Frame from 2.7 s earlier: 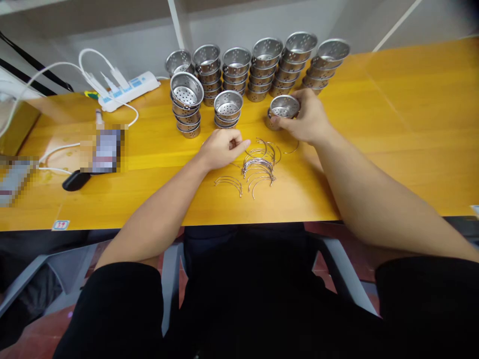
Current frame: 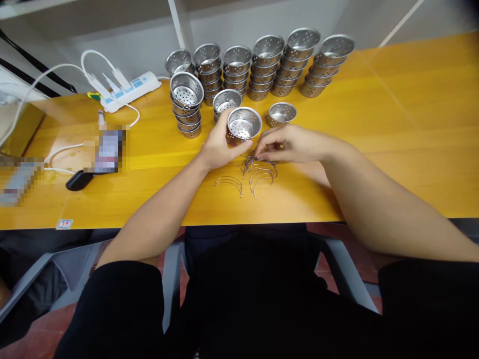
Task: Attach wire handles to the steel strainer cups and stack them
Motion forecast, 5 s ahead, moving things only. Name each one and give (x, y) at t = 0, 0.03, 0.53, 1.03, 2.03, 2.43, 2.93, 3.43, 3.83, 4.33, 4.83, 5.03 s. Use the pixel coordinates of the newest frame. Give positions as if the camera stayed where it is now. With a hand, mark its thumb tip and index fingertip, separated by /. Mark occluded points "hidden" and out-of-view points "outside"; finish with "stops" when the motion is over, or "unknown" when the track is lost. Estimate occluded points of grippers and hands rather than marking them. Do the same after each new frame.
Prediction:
perforated steel strainer cup: (244, 126) (244, 126) (240, 125) (239, 127) (247, 135) (247, 135) (246, 135) (245, 136) (246, 135) (245, 135) (245, 133) (244, 131)
curved wire handle: hidden hidden (261, 155) (267, 130) (257, 125) (257, 126) (253, 130) (251, 136) (250, 136) (248, 137) (248, 133) (248, 132)
left hand: (249, 141)/(240, 106) (249, 142)/(240, 107) (248, 141)/(239, 101) (251, 140)/(246, 107) (256, 157)/(248, 121) (257, 156)/(248, 120) (259, 156)/(249, 125) (259, 160)/(251, 127) (257, 158)/(251, 127) (256, 156)/(251, 125) (253, 151)/(246, 117) (253, 148)/(246, 114)
right hand: (256, 162)/(257, 161) (256, 162)/(257, 161) (258, 159)/(259, 157) (259, 129)/(257, 130) (247, 131)/(251, 131) (246, 129)/(251, 131) (249, 129)/(251, 133) (253, 142)/(261, 135) (254, 139)/(261, 134) (251, 139)/(256, 129) stops

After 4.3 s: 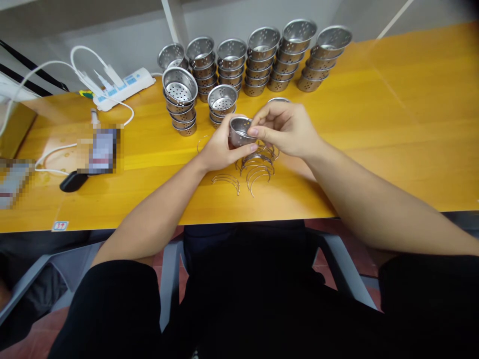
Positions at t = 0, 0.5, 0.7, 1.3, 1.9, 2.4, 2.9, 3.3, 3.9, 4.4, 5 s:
perforated steel strainer cup: (241, 132) (239, 130) (238, 128) (241, 129) (251, 128) (237, 82) (210, 94) (206, 94) (200, 97) (199, 91) (199, 91)
perforated steel strainer cup: (278, 101) (278, 101) (278, 101) (278, 101) (278, 101) (278, 101) (278, 101) (278, 101) (278, 101) (278, 101) (273, 110)
stack of strainer cups with handles: (222, 104) (222, 104) (222, 104) (222, 104) (222, 104) (222, 104) (222, 104) (206, 115) (198, 118) (197, 113) (197, 113)
left hand: (252, 154)/(247, 122) (250, 149)/(243, 114) (250, 146)/(242, 111) (254, 146)/(243, 112) (254, 152)/(249, 116) (252, 152)/(252, 139) (250, 152)/(251, 141) (246, 153)/(250, 143) (246, 153)/(250, 146) (247, 153)/(250, 145) (243, 147)/(245, 141)
right hand: (246, 136)/(252, 125) (247, 131)/(251, 120) (245, 134)/(251, 122) (244, 152)/(235, 128) (247, 149)/(243, 110) (241, 107)/(244, 60) (208, 114)/(209, 72) (206, 118)/(207, 69) (206, 121)/(203, 79) (233, 97)/(237, 67) (263, 124)/(268, 94)

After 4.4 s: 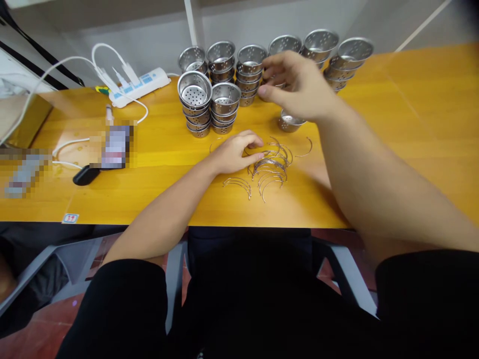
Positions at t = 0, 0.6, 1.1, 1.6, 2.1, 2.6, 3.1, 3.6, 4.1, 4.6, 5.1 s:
perforated steel strainer cup: (291, 121) (290, 115) (256, 128) (251, 130) (244, 128) (244, 130) (246, 125) (250, 124) (246, 126) (249, 132) (252, 135)
curved wire handle: hidden hidden hidden hidden hidden hidden hidden hidden (267, 150) (272, 126) (269, 121)
left hand: (258, 156)/(262, 149) (254, 150)/(257, 145) (261, 149)/(255, 115) (259, 146)/(250, 120) (250, 142)/(242, 121) (248, 146)/(242, 123) (250, 140)/(241, 111) (256, 142)/(243, 110) (258, 139)/(245, 106) (259, 147)/(254, 128) (262, 153)/(259, 130)
right hand: (249, 100)/(255, 71) (274, 128)/(281, 100) (251, 152)/(246, 101) (264, 163)/(267, 156) (261, 160)/(264, 157) (263, 160)/(265, 158) (270, 157)/(270, 158) (268, 154)/(265, 156) (268, 155)/(268, 154) (266, 134)/(276, 130) (264, 130)/(271, 128)

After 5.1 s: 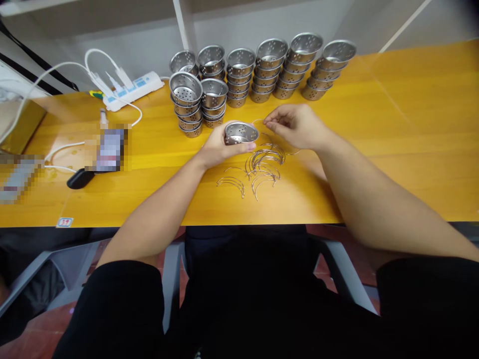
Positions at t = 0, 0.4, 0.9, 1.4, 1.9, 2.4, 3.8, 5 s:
perforated steel strainer cup: (241, 135) (241, 133) (244, 136) (244, 138) (239, 130) (242, 127) (238, 125) (241, 130)
curved wire handle: (260, 122) (257, 123) (259, 126) (262, 123) (264, 120) (264, 116) (266, 113) (253, 124)
left hand: (254, 152)/(251, 130) (253, 153)/(251, 127) (256, 155)/(254, 129) (258, 159)/(253, 135) (254, 153)/(244, 119) (250, 147)/(242, 113) (248, 141)/(237, 110) (253, 143)/(246, 120)

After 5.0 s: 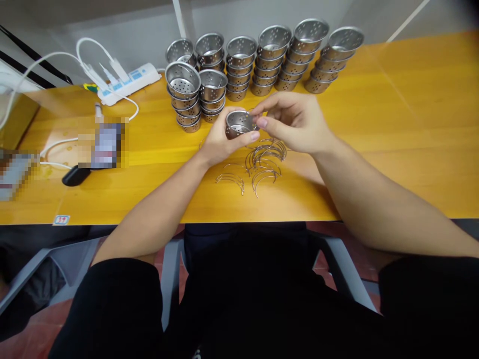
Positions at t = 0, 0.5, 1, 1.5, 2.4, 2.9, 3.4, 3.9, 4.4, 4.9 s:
perforated steel strainer cup: (240, 125) (244, 127) (243, 128) (241, 122) (243, 122) (243, 65) (216, 73) (213, 76) (210, 81) (208, 81)
curved wire handle: (252, 119) (251, 128) (246, 130) (245, 124) hidden hidden hidden hidden hidden hidden
left hand: (252, 138)/(245, 114) (254, 144)/(249, 115) (254, 145)/(248, 117) (250, 138)/(243, 106) (255, 136)/(241, 97) (251, 141)/(250, 131) stops
right hand: (252, 123)/(250, 120) (247, 131)/(258, 124) (242, 134)/(257, 127) (244, 126)/(255, 116) (238, 152)/(242, 109) (237, 87)/(246, 44) (213, 87)/(206, 54) (208, 90)/(201, 59) (206, 99)/(199, 68) (252, 73)/(243, 59)

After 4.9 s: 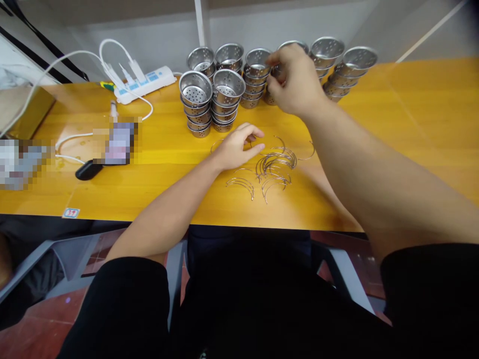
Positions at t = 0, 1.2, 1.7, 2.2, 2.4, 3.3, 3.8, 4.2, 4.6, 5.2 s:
perforated steel strainer cup: (228, 87) (228, 87) (228, 87) (228, 87) (228, 87) (213, 84) stops
perforated steel strainer cup: (258, 62) (327, 82) (381, 82) (374, 63) (372, 55) (298, 102) (268, 121) (258, 125) (248, 121) (250, 123)
stack of steel strainer cups: (254, 88) (311, 108) (359, 107) (356, 114) stops
stack of strainer cups with handles: (197, 104) (197, 104) (197, 104) (197, 104) (197, 104) (184, 104) stops
stack of strainer cups with handles: (224, 116) (224, 116) (224, 116) (224, 116) (224, 116) (212, 114) stops
left hand: (257, 147)/(261, 139) (255, 145)/(260, 137) (256, 146)/(258, 138) (251, 148)/(252, 130) (250, 147)/(248, 127) (245, 141)/(238, 124) (264, 148)/(261, 111) (263, 141)/(258, 110) (255, 134)/(247, 104) (259, 135)/(250, 104)
right hand: (269, 81)/(261, 67) (313, 104)/(312, 106) (359, 101)/(369, 101) unknown

